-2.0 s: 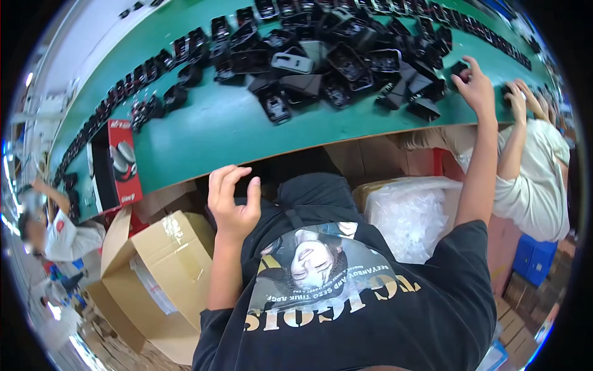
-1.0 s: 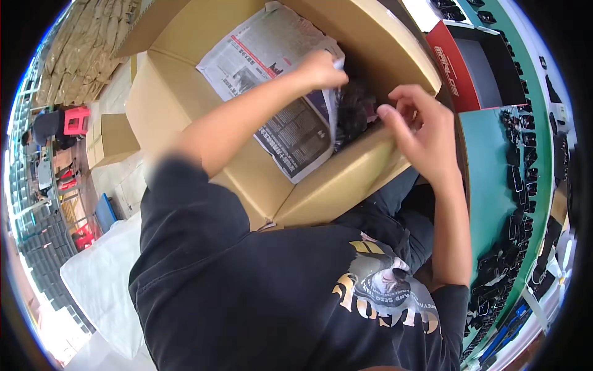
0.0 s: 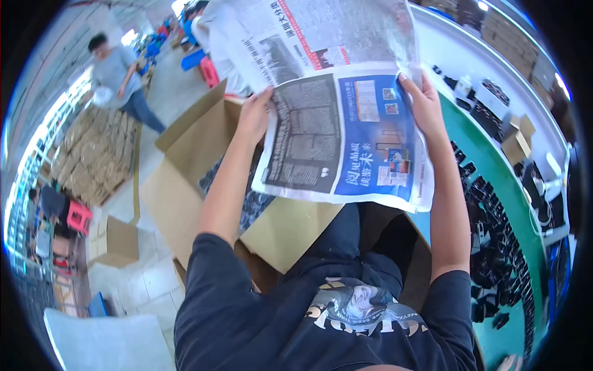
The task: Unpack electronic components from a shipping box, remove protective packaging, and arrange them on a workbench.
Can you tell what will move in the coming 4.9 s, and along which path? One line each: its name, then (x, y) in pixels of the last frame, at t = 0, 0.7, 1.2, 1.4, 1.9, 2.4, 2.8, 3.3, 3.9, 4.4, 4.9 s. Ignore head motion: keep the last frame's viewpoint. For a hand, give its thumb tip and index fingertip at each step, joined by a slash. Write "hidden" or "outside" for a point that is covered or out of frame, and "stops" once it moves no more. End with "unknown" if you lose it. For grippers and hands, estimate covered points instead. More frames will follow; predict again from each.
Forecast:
newspaper sheet: (334, 93) (323, 88) (322, 122) (284, 122) (168, 266) hidden hidden hidden hidden hidden hidden
bunch of clear plastic bags: hidden hidden hidden hidden hidden hidden hidden hidden (310, 167) (314, 148) (309, 157)
left hand: (266, 95)/(270, 92) (225, 113)/(213, 81) (152, 77)/(145, 77) (149, 90)/(132, 90) (173, 304)/(172, 311) (207, 266)/(201, 270) (220, 192)/(214, 192) (284, 171)/(285, 160) (307, 163)/(310, 165) (313, 158)/(320, 161) (304, 176)/(311, 171)
right hand: (401, 79)/(406, 62) (429, 95)/(424, 76) (444, 98)/(440, 74) (398, 59)/(400, 59) (301, 128)/(298, 125) (309, 191)/(306, 167) (297, 197)/(297, 181) (273, 200)/(279, 186) (298, 182)/(290, 169) (318, 139)/(322, 140) (324, 131)/(324, 131)

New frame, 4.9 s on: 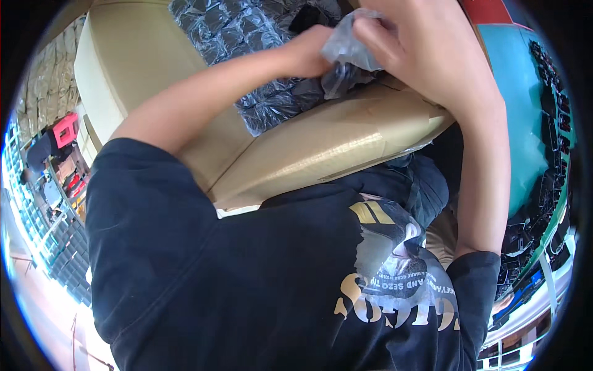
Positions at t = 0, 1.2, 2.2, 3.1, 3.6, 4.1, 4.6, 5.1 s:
bunch of clear plastic bags: (350, 51) (363, 87) (352, 63) (375, 38) (376, 57) (372, 79) (371, 78) (362, 56)
left hand: (338, 62)/(352, 55) (375, 73)/(381, 76) (342, 53)/(341, 47) (311, 82)/(320, 77) (313, 64)/(319, 66) (332, 69)/(345, 64) (340, 81)/(352, 76) (319, 44)/(325, 53)
right hand: (391, 34)/(392, 34) (380, 78)/(357, 69) (359, 44)/(365, 43) (372, 22)/(363, 28) outside/(329, 19) (358, 29)/(366, 36) (405, 104)/(392, 91) (368, 43)/(377, 38)

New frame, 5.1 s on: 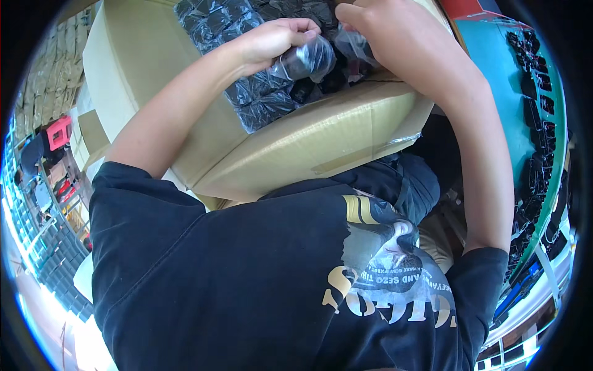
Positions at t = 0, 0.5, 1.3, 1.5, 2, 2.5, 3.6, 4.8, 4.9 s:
bunch of clear plastic bags: (354, 46) (331, 75) (321, 73) (316, 62) (339, 56) (323, 80) (310, 67) (309, 72) (314, 68)
left hand: (312, 40)/(318, 49) (319, 40)/(332, 48) (276, 94)/(278, 91) (283, 81)/(286, 77) (289, 64)/(291, 67) (281, 50)/(287, 55) (249, 106)/(257, 102) (227, 98)/(223, 89) (231, 98)/(226, 87)
right hand: (360, 34)/(367, 29) (317, 56)/(312, 47) (323, 40)/(319, 40) (307, 62)/(311, 53) (328, 55)/(326, 60) (295, 84)/(280, 86) (281, 53)/(276, 57) (277, 68)/(275, 68) (277, 62)/(276, 62)

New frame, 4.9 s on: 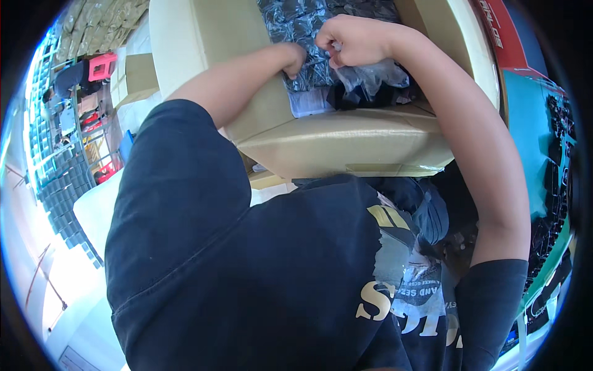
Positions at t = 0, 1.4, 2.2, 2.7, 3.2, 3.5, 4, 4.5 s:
bunch of clear plastic bags: (371, 76) (392, 92) (399, 94) (402, 96) (405, 98) (406, 98) (414, 103) (416, 112)
left hand: (280, 83)/(277, 71) (301, 75)/(297, 74) (326, 53)/(321, 53) (337, 59)/(330, 56) (333, 66)/(322, 63) (334, 66)/(324, 65) (324, 34)/(320, 34) (344, 61)/(346, 62)
right hand: (339, 60)/(337, 60) (398, 66)/(419, 82) (411, 78)/(439, 105) unknown

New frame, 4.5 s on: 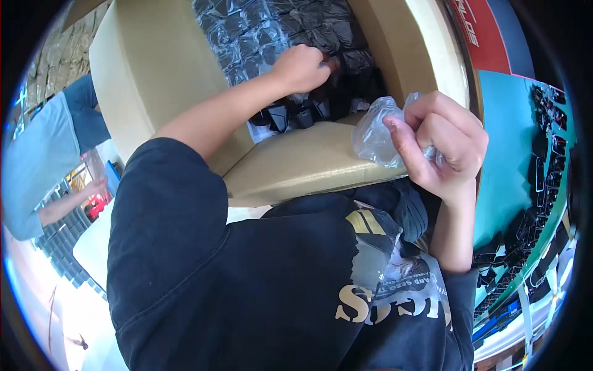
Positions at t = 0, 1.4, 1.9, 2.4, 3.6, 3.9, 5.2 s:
bunch of clear plastic bags: (384, 133) hidden (384, 131) (382, 131) (380, 125) (384, 127) (384, 3)
left hand: (314, 69)/(316, 69) (342, 24)/(338, 22) (332, 10)/(327, 8) outside outside outside unknown

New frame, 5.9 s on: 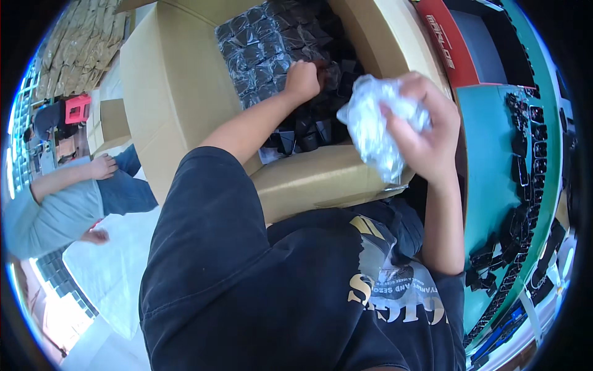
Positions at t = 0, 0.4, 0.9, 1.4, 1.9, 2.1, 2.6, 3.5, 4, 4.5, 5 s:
bunch of clear plastic bags: (382, 121) (364, 139) (365, 138) (364, 138) (363, 136) (362, 136) (361, 136) (409, 31) (377, 311) (359, 274) (355, 294)
left hand: (321, 76)/(321, 71) (318, 65)/(317, 60) (316, 56)/(313, 53) (305, 36)/(303, 35) (295, 15)/(292, 16) (296, 17)/(295, 18) (282, 8)/(272, 9) (399, 35)/(418, 40) (390, 296)/(388, 298) (352, 270)/(370, 276) (349, 282)/(369, 289)
right hand: (387, 114)/(397, 103) (373, 139)/(384, 124) (375, 137)/(384, 122) (372, 140)/(382, 124) (371, 144)/(380, 127) (369, 141)/(381, 125) (366, 141)/(377, 125) (475, 121)/(500, 133) (377, 314)/(386, 318) (357, 262)/(361, 266) (353, 296)/(353, 299)

